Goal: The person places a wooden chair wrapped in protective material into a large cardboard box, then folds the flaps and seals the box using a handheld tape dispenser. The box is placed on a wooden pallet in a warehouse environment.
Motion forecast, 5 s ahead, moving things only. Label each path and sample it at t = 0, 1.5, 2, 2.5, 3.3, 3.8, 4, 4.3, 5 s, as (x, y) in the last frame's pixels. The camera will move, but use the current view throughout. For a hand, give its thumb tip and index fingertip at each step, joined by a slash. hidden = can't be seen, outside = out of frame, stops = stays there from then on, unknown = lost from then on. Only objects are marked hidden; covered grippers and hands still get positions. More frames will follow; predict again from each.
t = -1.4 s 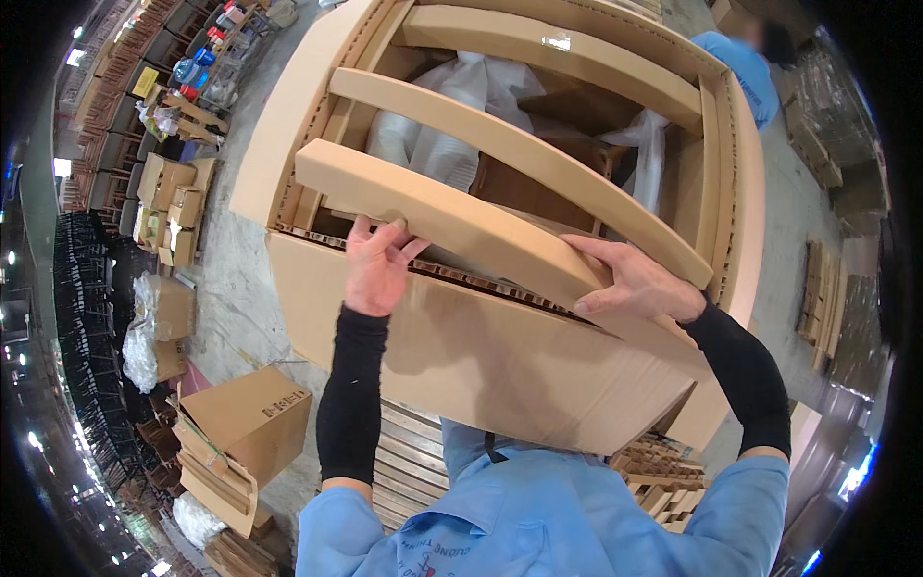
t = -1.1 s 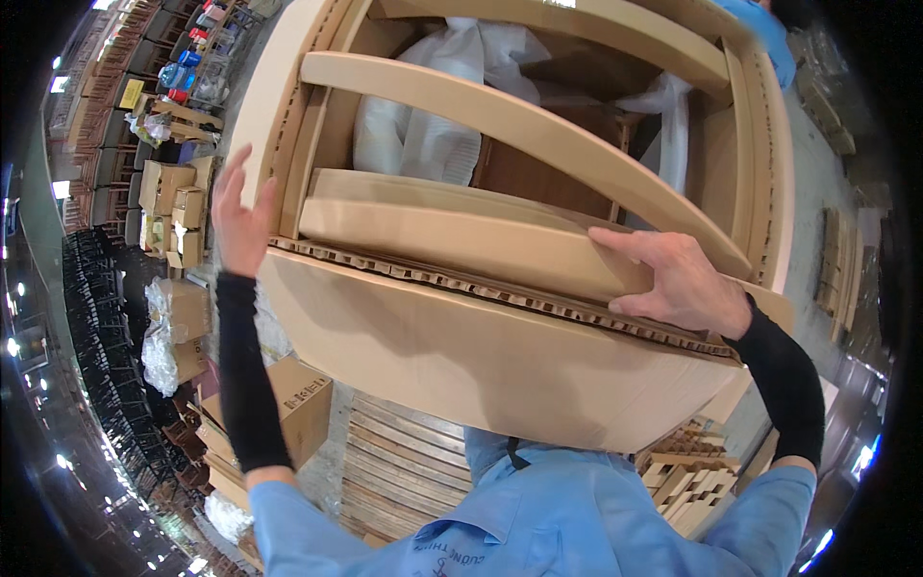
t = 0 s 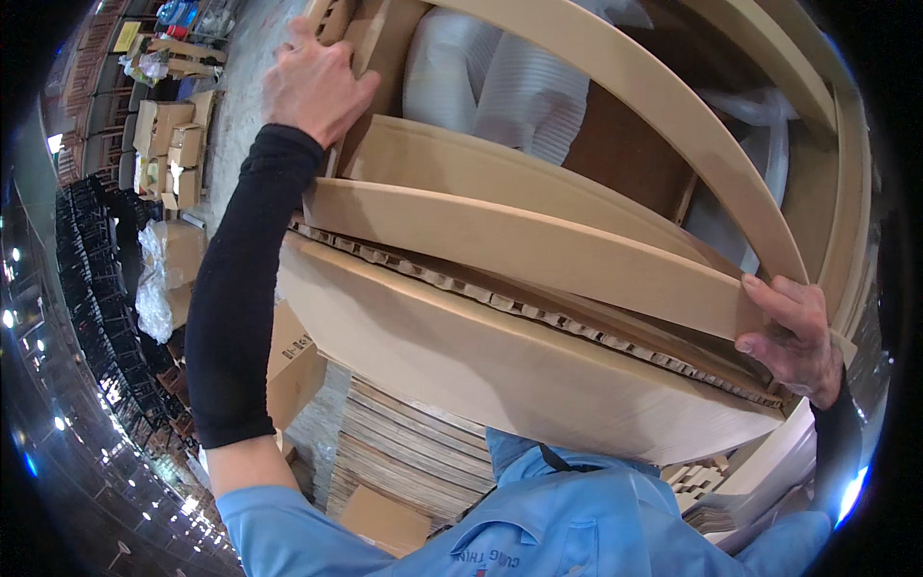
long folded cardboard strip: (562, 257) (536, 235) (529, 243) (548, 206) (528, 200) (533, 254) (555, 255) (553, 267) (625, 278)
left hand: (366, 76)/(337, 50) (361, 63)/(333, 65) (342, 65)/(316, 63) (366, 56)/(337, 47) (368, 50)/(332, 41) (369, 48)/(334, 34) (360, 10)/outside (386, 162)/(371, 107) (602, 257)/(579, 215)
right hand: (737, 355)/(744, 282) (752, 383)/(769, 311) (739, 392)/(743, 304) (763, 355)/(752, 276) (760, 352)/(747, 271) (677, 352)/(670, 280) (668, 341)/(661, 276) (634, 327)/(621, 266) (716, 309)/(741, 282)

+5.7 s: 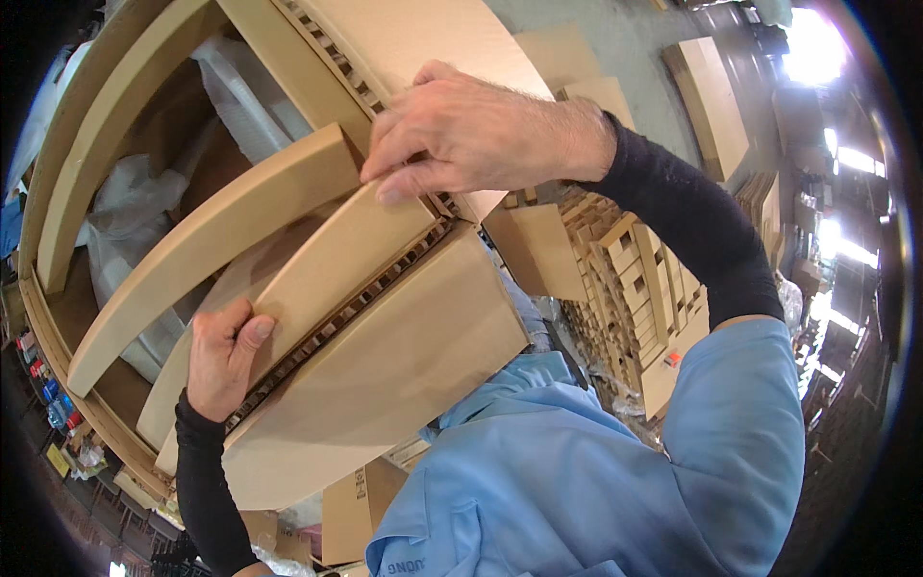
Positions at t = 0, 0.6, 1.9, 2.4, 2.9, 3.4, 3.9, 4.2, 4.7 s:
long folded cardboard strip: (310, 286) (304, 319) (283, 315) (303, 327) (305, 341) (294, 340) (214, 439) stops
long folded cardboard strip: (195, 242) (195, 242) (195, 242) (195, 242) (195, 242) (195, 242) (195, 242) (195, 242) (147, 240)
left hand: (273, 311)/(247, 335) (274, 255)/(247, 282) (272, 31)/(285, 54) (294, 33)/(299, 56) (299, 25)/(298, 52) (297, 22)/(302, 42) (106, 385)/(85, 373) (161, 373)/(157, 367) (126, 376)/(115, 380)
right hand: (397, 200)/(390, 182) (407, 246)/(420, 214) (330, 240)/(333, 212) (302, 285)/(302, 271) (306, 296)/(334, 279) (305, 315)/(289, 291) (252, 364)/(198, 322) (255, 332)/(207, 318) (167, 244)/(114, 264)

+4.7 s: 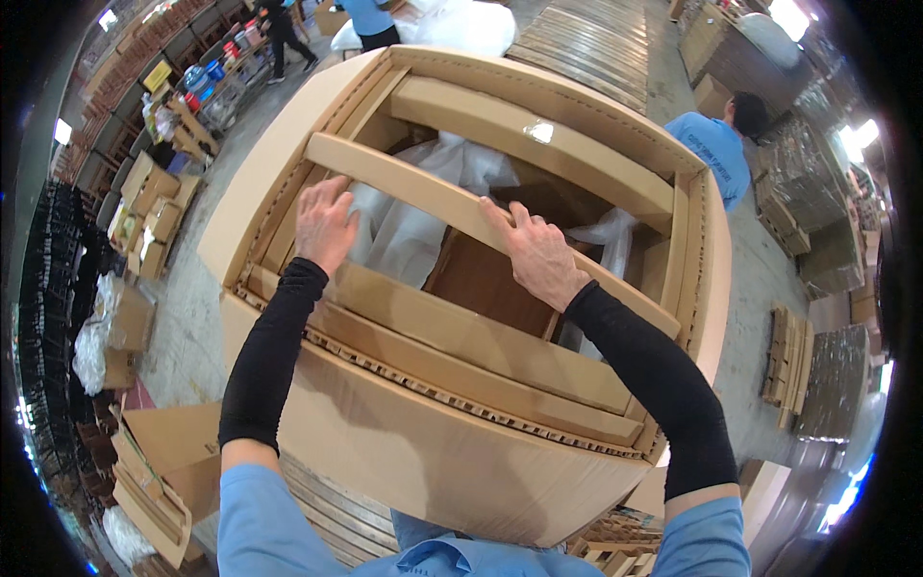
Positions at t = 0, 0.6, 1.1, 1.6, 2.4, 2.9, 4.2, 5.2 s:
long folded cardboard strip: (487, 219) (550, 110) (549, 108) (554, 120) (530, 103) (537, 111) (544, 121) (525, 114)
left hand: (357, 212)/(350, 198) (309, 205)/(323, 195) (316, 196)/(315, 169) (402, 88)/(407, 82) (426, 80)/(426, 75) (447, 100)/(435, 79) (425, 92)/(423, 70) (416, 125)/(404, 101)
right hand: (519, 255)/(493, 204) (575, 121)/(539, 94) (575, 118)/(547, 95) (549, 122)/(527, 100) (538, 91)/(546, 101) (533, 91)/(554, 99) (664, 145)/(668, 160) (518, 104)/(538, 115)

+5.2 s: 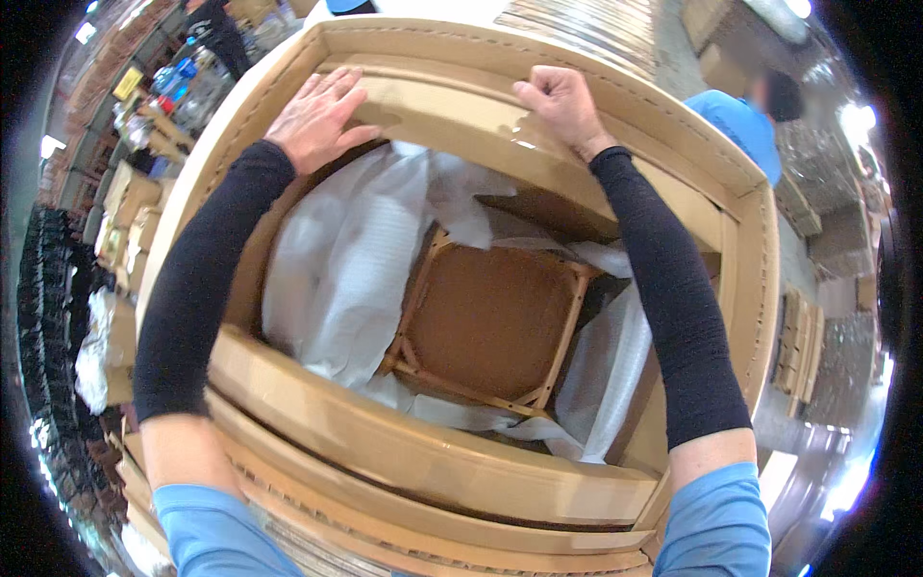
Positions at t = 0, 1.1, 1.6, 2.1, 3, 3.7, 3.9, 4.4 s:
long folded cardboard strip: (526, 98) (609, 294) hidden hidden hidden hidden hidden hidden
left hand: (365, 124)/(348, 92) (375, 493)/(368, 457) (389, 422)/(393, 387) (405, 567)/(411, 552) outside outside outside outside
right hand: (516, 83)/(546, 100) outside outside outside outside outside outside outside

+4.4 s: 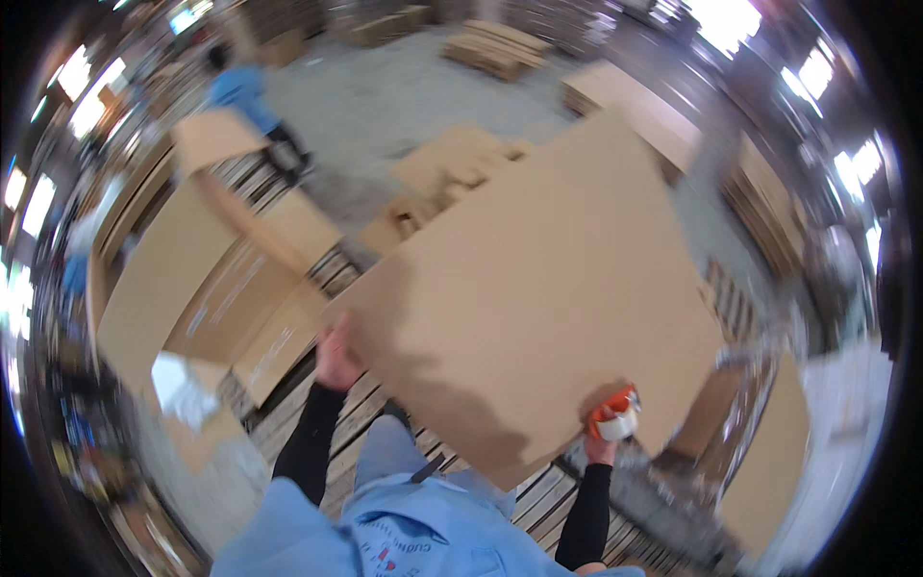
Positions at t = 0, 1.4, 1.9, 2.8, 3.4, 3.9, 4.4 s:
flat cardboard sheet: (541, 303) (111, 258) (110, 257) (126, 243) (116, 256) stops
orange tape dispenser: (614, 414) (218, 191) (178, 215) (172, 229) (233, 154) (265, 160) (201, 175)
left hand: (336, 320)/(354, 310) (111, 338)/(110, 339) (114, 331)/(110, 329) (130, 319)/(127, 319) (123, 331)/(122, 330) (126, 324)/(124, 323) (119, 408)/(130, 407)
right hand: (600, 414)/(607, 410) (217, 193)/(222, 186) (176, 217)/(183, 214) (172, 229)/(178, 222) (241, 152)/(251, 151) (286, 138)/(291, 135) (218, 170)/(224, 159)

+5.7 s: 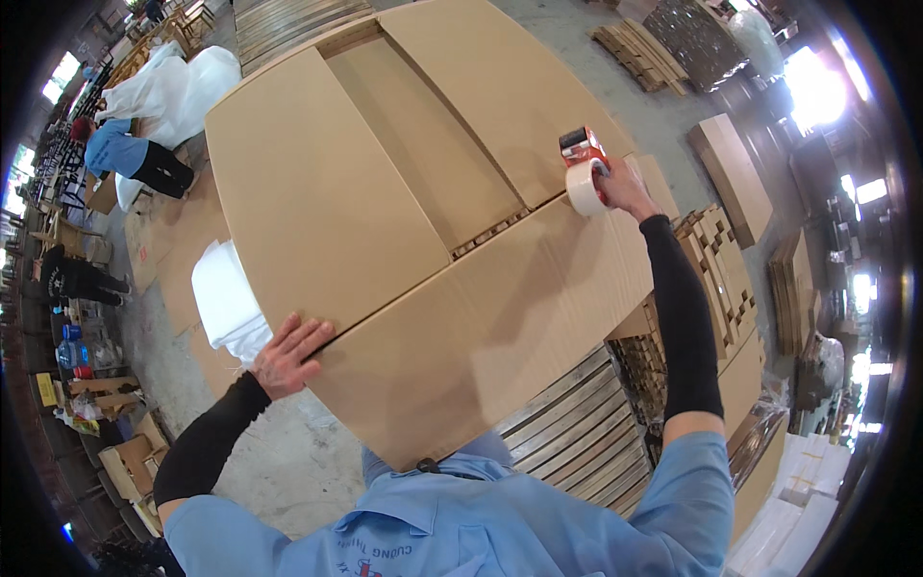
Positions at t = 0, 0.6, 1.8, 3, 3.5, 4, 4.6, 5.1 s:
large cardboard box with flaps: (425, 216) (449, 241) (412, 238) (395, 251) (437, 202) (439, 182) (439, 190) (416, 162)
orange tape dispenser: (584, 172) (583, 162) (690, 354) (616, 338) (631, 237) (738, 26) (511, 124) (494, 122)
left hand: (312, 361)/(307, 360) (351, 372)/(337, 354) (268, 309)/(249, 292) (241, 328)/(235, 306) (289, 361)/(296, 347) (341, 309)/(337, 271) (374, 283)/(353, 258) (365, 380)/(327, 313)
right hand: (596, 176)/(594, 164) (592, 148)/(605, 158) (685, 343)/(687, 326) (611, 333)/(602, 312) (616, 245)/(593, 225) (728, 21)/(703, 11) (501, 113)/(506, 119) (506, 118)/(496, 118)

